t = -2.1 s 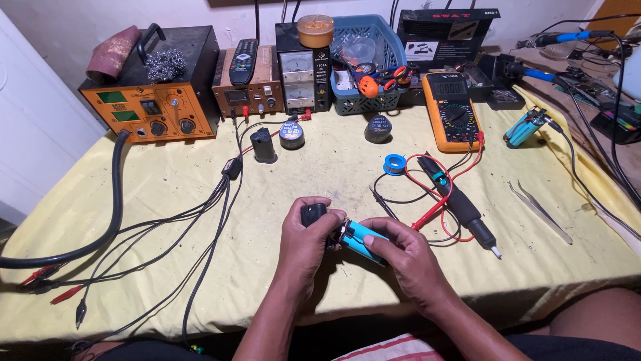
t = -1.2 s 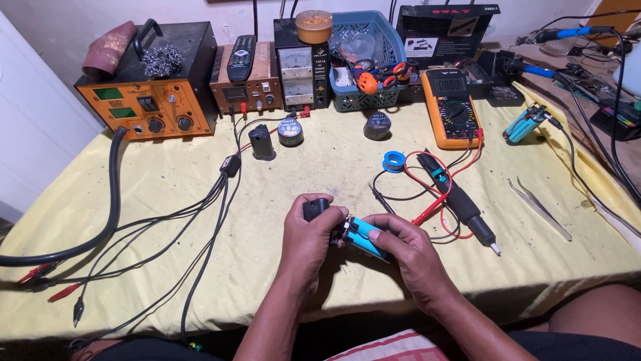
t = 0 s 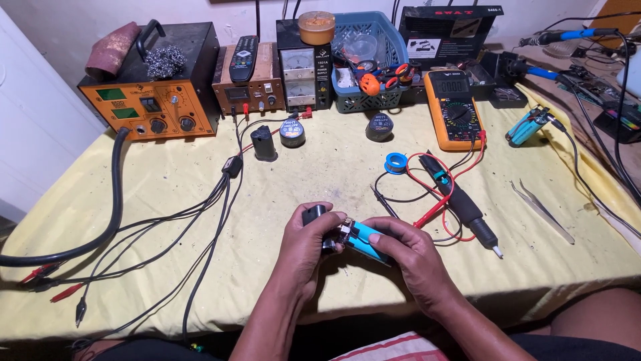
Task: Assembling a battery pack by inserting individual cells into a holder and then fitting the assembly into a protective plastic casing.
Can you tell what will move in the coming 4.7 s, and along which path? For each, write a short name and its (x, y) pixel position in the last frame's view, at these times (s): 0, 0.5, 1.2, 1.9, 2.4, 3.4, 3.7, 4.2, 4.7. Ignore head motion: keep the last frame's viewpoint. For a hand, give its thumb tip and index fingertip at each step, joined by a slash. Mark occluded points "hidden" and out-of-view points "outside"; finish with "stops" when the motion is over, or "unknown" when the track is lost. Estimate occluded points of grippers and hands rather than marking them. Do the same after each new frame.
black plastic battery casing: (317, 221) (319, 224) (305, 216) (313, 214) (313, 210) (308, 214) (309, 215) (315, 211) (319, 209)
turquoise battery cell pack in black holder: (369, 243) (369, 245) (369, 235) (351, 237) (355, 240) (364, 235) (372, 231) (360, 234) (355, 235)
left hand: (345, 215)/(331, 208) (346, 218)/(335, 212) (290, 199)/(290, 200) (305, 197)/(303, 195) (300, 200)/(300, 191) (292, 201)/(298, 204) (292, 202)/(299, 203) (298, 200)/(307, 203) (304, 198)/(310, 202)
right hand: (372, 236)/(361, 230) (371, 238)/(358, 231) (372, 224)/(362, 219) (353, 230)/(346, 220) (356, 237)/(351, 221) (368, 236)/(368, 209) (385, 217)/(370, 209) (372, 226)/(351, 231) (366, 226)/(345, 232)

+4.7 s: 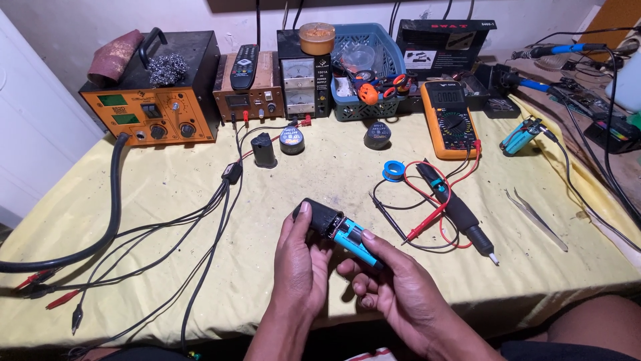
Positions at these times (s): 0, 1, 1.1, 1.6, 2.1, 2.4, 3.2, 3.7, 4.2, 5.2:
turquoise battery cell pack in black holder: (355, 243) (353, 241) (352, 244) (346, 253) (350, 254) (350, 255) (359, 254) (355, 245) (359, 245) (354, 243)
left hand: (304, 206)/(310, 209) (310, 201)/(314, 194) (308, 200)/(313, 198) (299, 199)/(314, 209) (311, 199)/(323, 204) (311, 203)/(322, 208) (321, 200)/(324, 206) (314, 193)/(319, 208) stops
right hand: (366, 234)/(345, 240) (362, 232)/(343, 242) (357, 233)/(343, 242) (340, 235)/(340, 262) (347, 235)/(343, 259) (348, 234)/(344, 258) (354, 230)/(346, 252) (349, 217)/(337, 243) (356, 215)/(340, 243) (347, 214)/(344, 240)

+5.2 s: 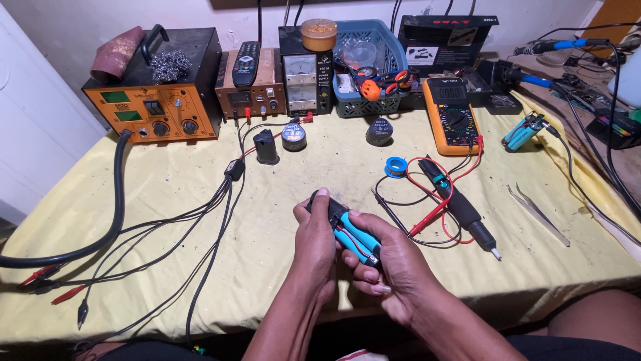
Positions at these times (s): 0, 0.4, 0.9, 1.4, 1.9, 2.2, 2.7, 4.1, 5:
black plastic battery casing: (332, 210) (328, 208) (308, 206) (311, 200) (313, 200) (312, 201) (308, 197) (329, 208) (334, 204)
turquoise battery cell pack in black holder: (357, 239) (349, 240) (319, 239) (324, 232) (326, 233) (324, 234) (322, 233) (343, 256) (357, 235)
left hand: (320, 191)/(325, 207) (316, 184)/(324, 195) (293, 190)/(315, 200) (298, 182)/(326, 198) (300, 182)/(328, 197) (298, 182)/(326, 199) (295, 178)/(325, 196) (320, 166)/(330, 179) (311, 176)/(338, 185)
right hand: (350, 210)/(347, 236) (344, 207)/(341, 250) (315, 272)/(315, 241) (321, 261)/(313, 239) (323, 261)/(314, 250) (321, 264)/(312, 248) (320, 264)/(311, 246) (340, 229)/(341, 264) (385, 180)/(339, 189)

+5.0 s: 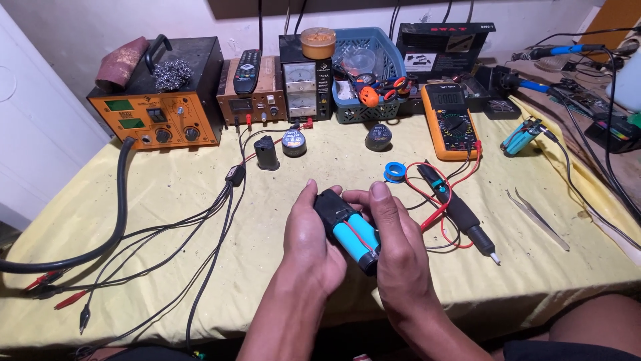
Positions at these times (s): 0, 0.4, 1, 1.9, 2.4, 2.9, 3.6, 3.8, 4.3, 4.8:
black plastic battery casing: (334, 210) (341, 192) (345, 200) (339, 202) (348, 206) (355, 207) (356, 207) (356, 207) (356, 203) (364, 204)
turquoise battery cell pack in black holder: (357, 240) (360, 220) (358, 226) (351, 231) (357, 232) (361, 230) (362, 229) (362, 229) (364, 229) (372, 237)
left hand: (310, 181)/(337, 190) (318, 176)/(338, 176) (321, 181)/(344, 203) (316, 195)/(347, 193) (322, 199)/(349, 202) (328, 213)/(339, 195) (326, 214)/(339, 199) (326, 212)/(340, 197) (325, 214)/(340, 199) (333, 214)/(346, 198)
right hand: (383, 186)/(338, 194) (399, 159)/(342, 176) (393, 172)/(344, 185) (381, 184)/(345, 190) (380, 184)/(345, 189) (380, 193)/(349, 188) (386, 190)/(354, 189) (387, 187)/(352, 189) (394, 186)/(364, 175) (409, 189)/(367, 181)

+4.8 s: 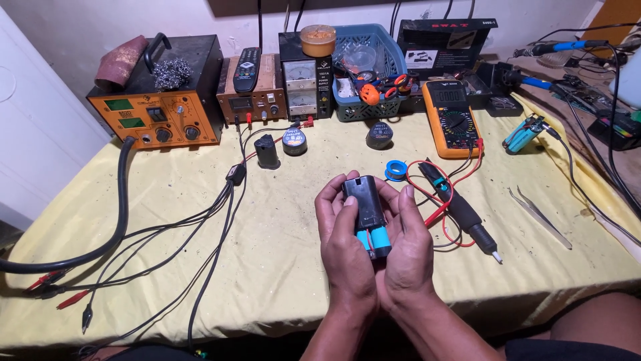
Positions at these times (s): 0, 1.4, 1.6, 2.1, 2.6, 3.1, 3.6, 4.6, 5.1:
black plastic battery casing: (365, 203) (325, 206) (326, 216) (330, 221) (378, 199) (384, 199) (385, 207) (357, 192) (360, 197)
turquoise battery cell pack in black holder: (373, 236) (326, 243) (325, 254) (326, 260) (384, 235) (389, 235) (393, 241) (368, 220) (376, 229)
left hand: (333, 213)/(347, 197) (307, 193)/(328, 175) (309, 199)/(331, 176) (314, 206)/(336, 178) (358, 196)/(376, 177) (370, 188)/(380, 168) (372, 194)/(375, 173) (350, 187)/(336, 162) (366, 189)/(335, 163)
right hand: (410, 187)/(367, 179) (405, 176)/(362, 162) (410, 175)/(362, 168) (412, 173)/(360, 168) (429, 176)/(381, 161) (443, 173)/(387, 170) (445, 172)/(387, 176) (360, 222)/(345, 201) (383, 208)/(362, 193)

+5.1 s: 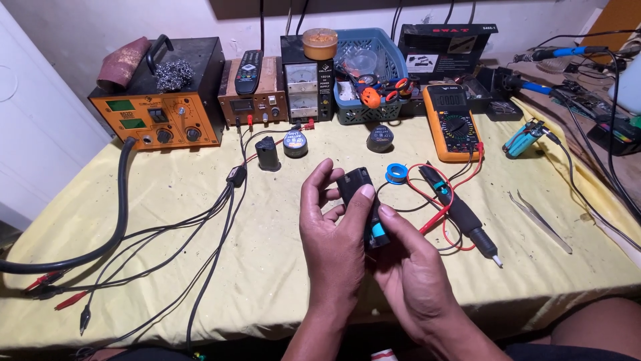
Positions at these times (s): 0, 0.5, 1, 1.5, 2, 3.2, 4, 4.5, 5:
black plastic battery casing: (359, 198) (377, 200) (384, 205) (379, 206) (391, 207) (391, 209) (388, 196) (393, 196) (393, 189)
turquoise battery cell pack in black holder: (375, 230) (392, 233) (401, 236) (391, 239) (396, 239) (398, 244) (399, 226) (415, 213) (415, 206)
left hand: (365, 190)/(334, 163) (385, 193)/(364, 176) (392, 201)/(353, 168) (396, 203)/(368, 175) (355, 199)/(376, 169) (354, 191)/(380, 178) (339, 172)/(381, 167) (427, 234)/(372, 172) (421, 226)/(372, 168)
right hand: (382, 208)/(361, 194) (401, 209)/(362, 205) (406, 215)/(379, 235) (407, 202)/(387, 201) (417, 189)/(393, 188) (435, 185)/(402, 186) (438, 179)/(400, 182) (447, 174)/(390, 181) (458, 161)/(399, 169)

